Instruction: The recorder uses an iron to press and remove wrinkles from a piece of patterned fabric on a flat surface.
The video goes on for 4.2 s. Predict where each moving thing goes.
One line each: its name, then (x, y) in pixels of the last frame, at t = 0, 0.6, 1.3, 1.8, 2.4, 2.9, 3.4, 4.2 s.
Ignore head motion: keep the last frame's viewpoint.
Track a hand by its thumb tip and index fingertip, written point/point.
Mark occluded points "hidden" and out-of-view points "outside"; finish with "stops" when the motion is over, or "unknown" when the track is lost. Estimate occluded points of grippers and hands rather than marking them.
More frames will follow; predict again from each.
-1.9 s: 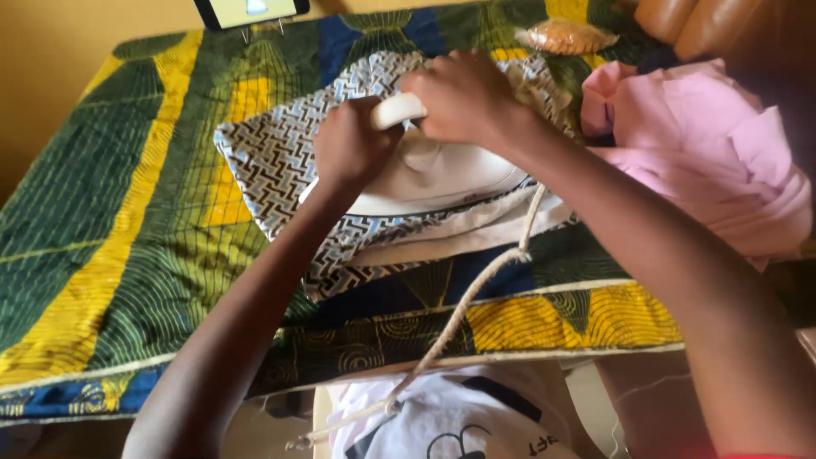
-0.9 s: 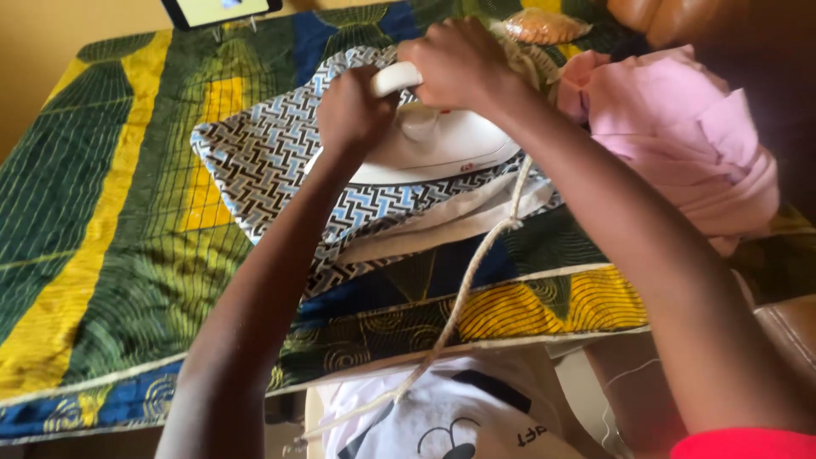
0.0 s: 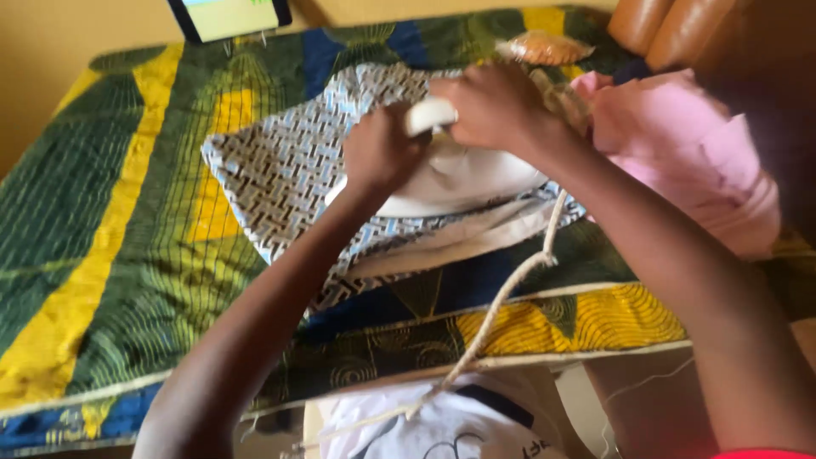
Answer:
left hand: (425, 130)/(415, 114) (414, 124)/(410, 108) (391, 117)/(385, 103) (382, 111)/(375, 102) (384, 110)/(375, 93) (381, 53)/(377, 43) (375, 56)/(369, 47) (366, 72)/(355, 64)
right hand: (456, 117)/(448, 102) (447, 112)/(442, 98) (429, 102)/(416, 87) (418, 101)/(411, 90) (412, 99)/(400, 82) (414, 44)/(403, 28) (408, 51)/(399, 35) (393, 68)/(380, 57)

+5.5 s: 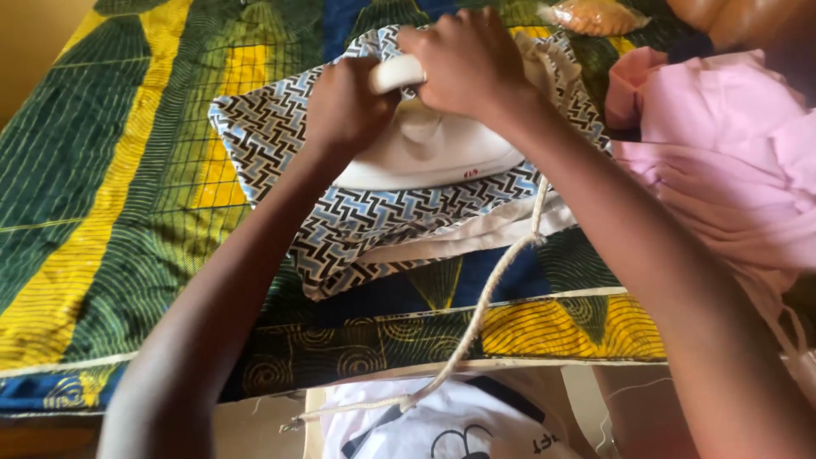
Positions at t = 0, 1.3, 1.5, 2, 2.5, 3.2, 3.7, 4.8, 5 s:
left hand: (395, 88)/(388, 80) (391, 118)/(383, 111) (375, 85)/(369, 74) (383, 108)/(371, 98) (387, 115)/(379, 102) (388, 128)/(379, 117) (388, 116)/(380, 107) (383, 92)/(378, 81) (391, 103)/(381, 92)
right hand: (433, 72)/(421, 59) (428, 109)/(417, 96) (407, 68)/(405, 58) (412, 93)/(398, 81) (421, 115)/(411, 97) (429, 114)/(417, 105) (422, 106)/(416, 94) (424, 81)/(415, 70) (428, 95)/(423, 84)

